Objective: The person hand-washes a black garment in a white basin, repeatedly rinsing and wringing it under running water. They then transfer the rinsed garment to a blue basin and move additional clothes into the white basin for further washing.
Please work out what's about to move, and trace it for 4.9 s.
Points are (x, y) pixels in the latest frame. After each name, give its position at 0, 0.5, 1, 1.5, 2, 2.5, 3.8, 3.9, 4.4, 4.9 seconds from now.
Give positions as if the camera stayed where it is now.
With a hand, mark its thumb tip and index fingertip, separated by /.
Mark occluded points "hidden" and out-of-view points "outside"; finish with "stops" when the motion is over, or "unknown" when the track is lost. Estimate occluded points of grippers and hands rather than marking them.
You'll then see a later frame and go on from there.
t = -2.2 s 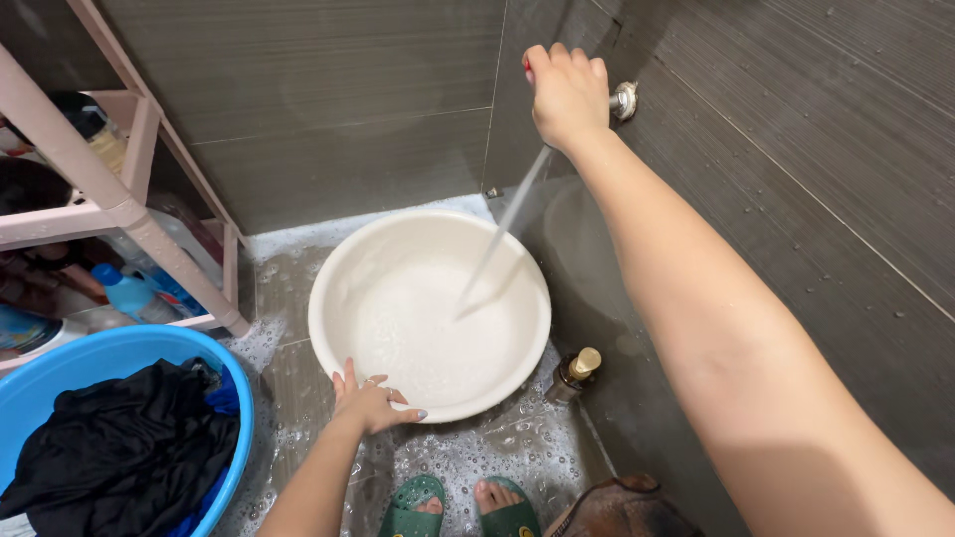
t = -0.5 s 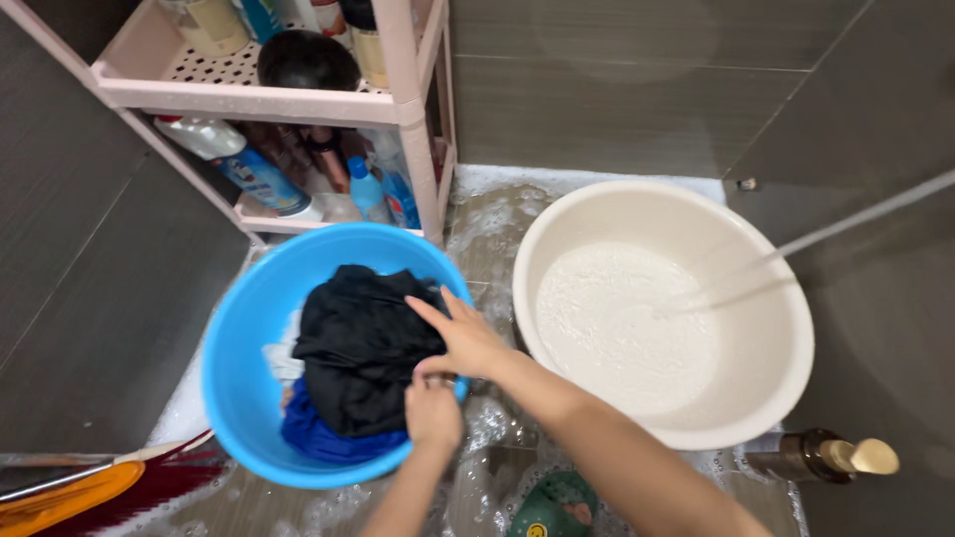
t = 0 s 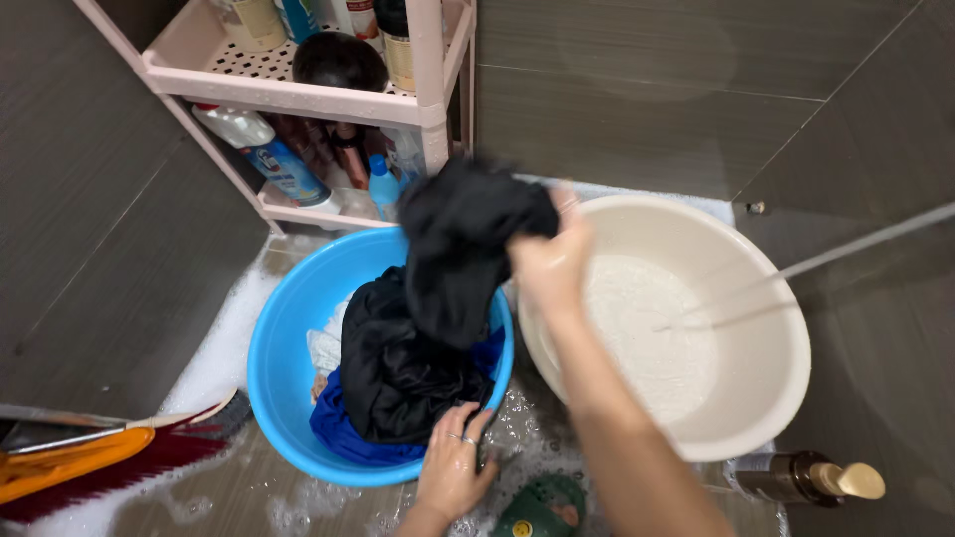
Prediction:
small black garment: (466, 239) (611, 293) (586, 341) (586, 341) (586, 341) (586, 341) hidden hidden hidden hidden
large black satin garment: (400, 365) (400, 365) (417, 348) (673, 227) (675, 378) stops
royal blue garment: (346, 425) (346, 425) (346, 425) (346, 425) (404, 387) (513, 223) (726, 328) stops
light grey garment: (327, 343) (327, 343) (327, 343) (327, 343) (327, 343) (327, 343) (439, 187) (499, 167) (648, 299) (648, 299)
left hand: (492, 455)/(483, 403) (411, 375)/(347, 335) (432, 329)/(430, 294) (422, 396)/(411, 313) (369, 326)/(383, 317) (514, 9)/outside (420, 178)/(400, 164) (497, 163)/(468, 134) (540, 301)/(497, 256) (403, 406)/(376, 376)
right hand: (519, 234)/(531, 191) (584, 286)/(619, 231) (424, 332)/(432, 288) (702, 179)/(732, 128) (709, 262)/(710, 259) (525, 281)/(526, 239) (760, 272)/(754, 266) (761, 272)/(752, 267) (776, 278)/(770, 272) (682, 276)/(674, 272)

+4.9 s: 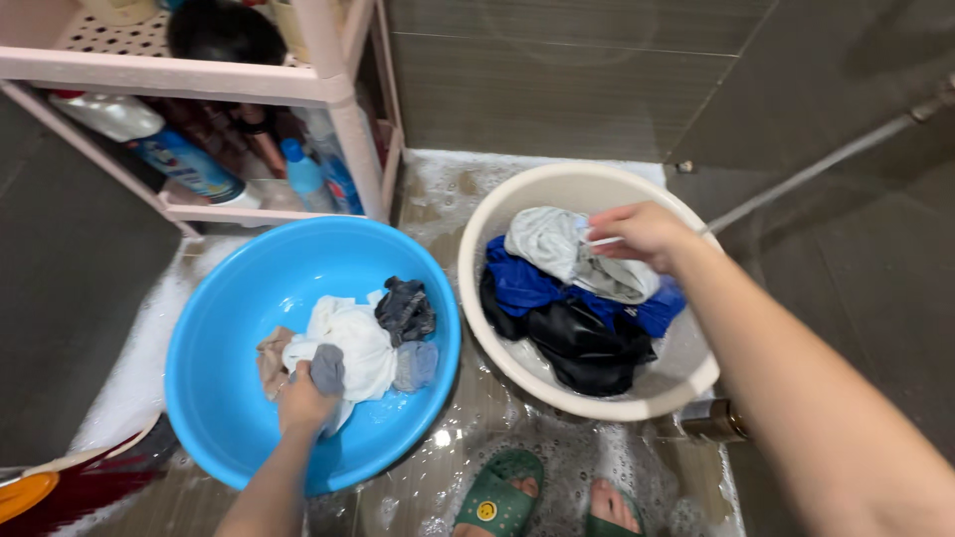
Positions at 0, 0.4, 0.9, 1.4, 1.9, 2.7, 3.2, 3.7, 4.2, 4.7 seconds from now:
blue plastic basin: (313, 355) (313, 355) (313, 355) (313, 355) (313, 355) (313, 355) (313, 355) (295, 347) (182, 356) (455, 324)
bundle of white and grey clothes: (331, 358) (386, 233) (613, 222) (595, 346) stops
dark grey patterned cloth: (404, 310) (404, 310) (404, 310) (404, 310) (419, 245) (618, 230) (580, 241) stops
small blue-grey cloth: (415, 365) (415, 365) (415, 365) (415, 365) (444, 277) (556, 328) stops
left hand: (340, 391)/(309, 364) (378, 205)/(363, 174) (574, 248)/(525, 251) (409, 395)/(406, 317) (415, 272)/(414, 255) (638, 218)/(642, 186) (534, 218)/(530, 208) (252, 457)/(215, 457) (110, 281)/(115, 223) (102, 197)/(234, 100)
right hand: (599, 232)/(593, 228) (437, 194)/(392, 231) (641, 145)/(620, 177) (544, 385)/(505, 337) (681, 211)/(677, 203) (707, 198)/(702, 191) (693, 217)/(685, 206) (693, 213)/(685, 206) (706, 192)/(697, 186) (730, 174)/(723, 172)

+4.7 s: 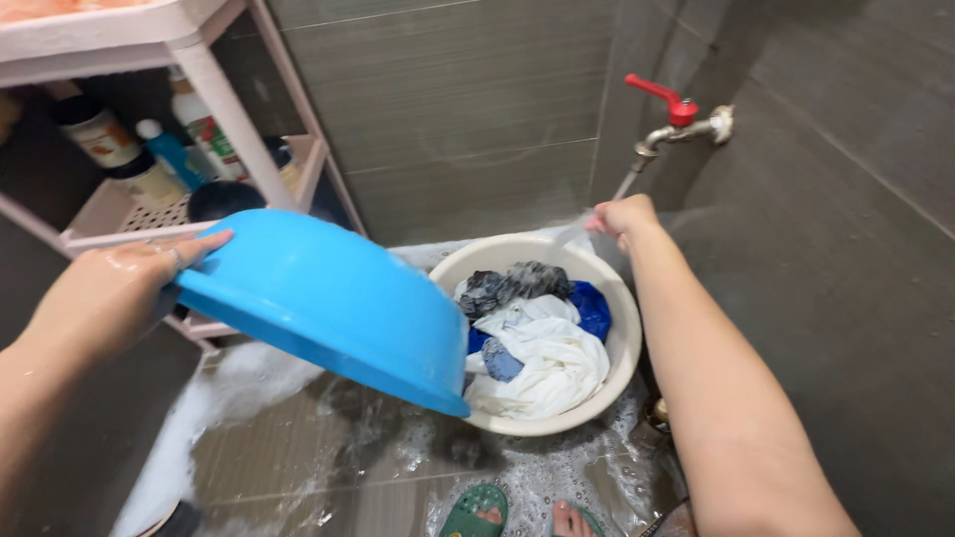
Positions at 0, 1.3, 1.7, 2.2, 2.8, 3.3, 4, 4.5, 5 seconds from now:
blue plastic basin: (328, 310) (485, 251) (501, 248) (508, 243) (520, 249) (522, 249) (407, 123) (508, 249) (555, 241)
left hand: (160, 287)/(222, 230) (506, 288)/(519, 250) (542, 301)/(562, 267) (561, 294)/(581, 263) (578, 312)/(596, 289) (570, 318)/(593, 294) (327, 186)/(312, 140) (404, 311)/(393, 291) (521, 362)/(511, 350)
right hand: (601, 210)/(598, 209) (605, 189)/(596, 188) (608, 193)/(601, 191) (597, 194)/(587, 194) (603, 192)/(593, 188) (618, 193)/(610, 188) (615, 182)/(606, 174) (641, 231)/(669, 198) (680, 211)/(679, 188)

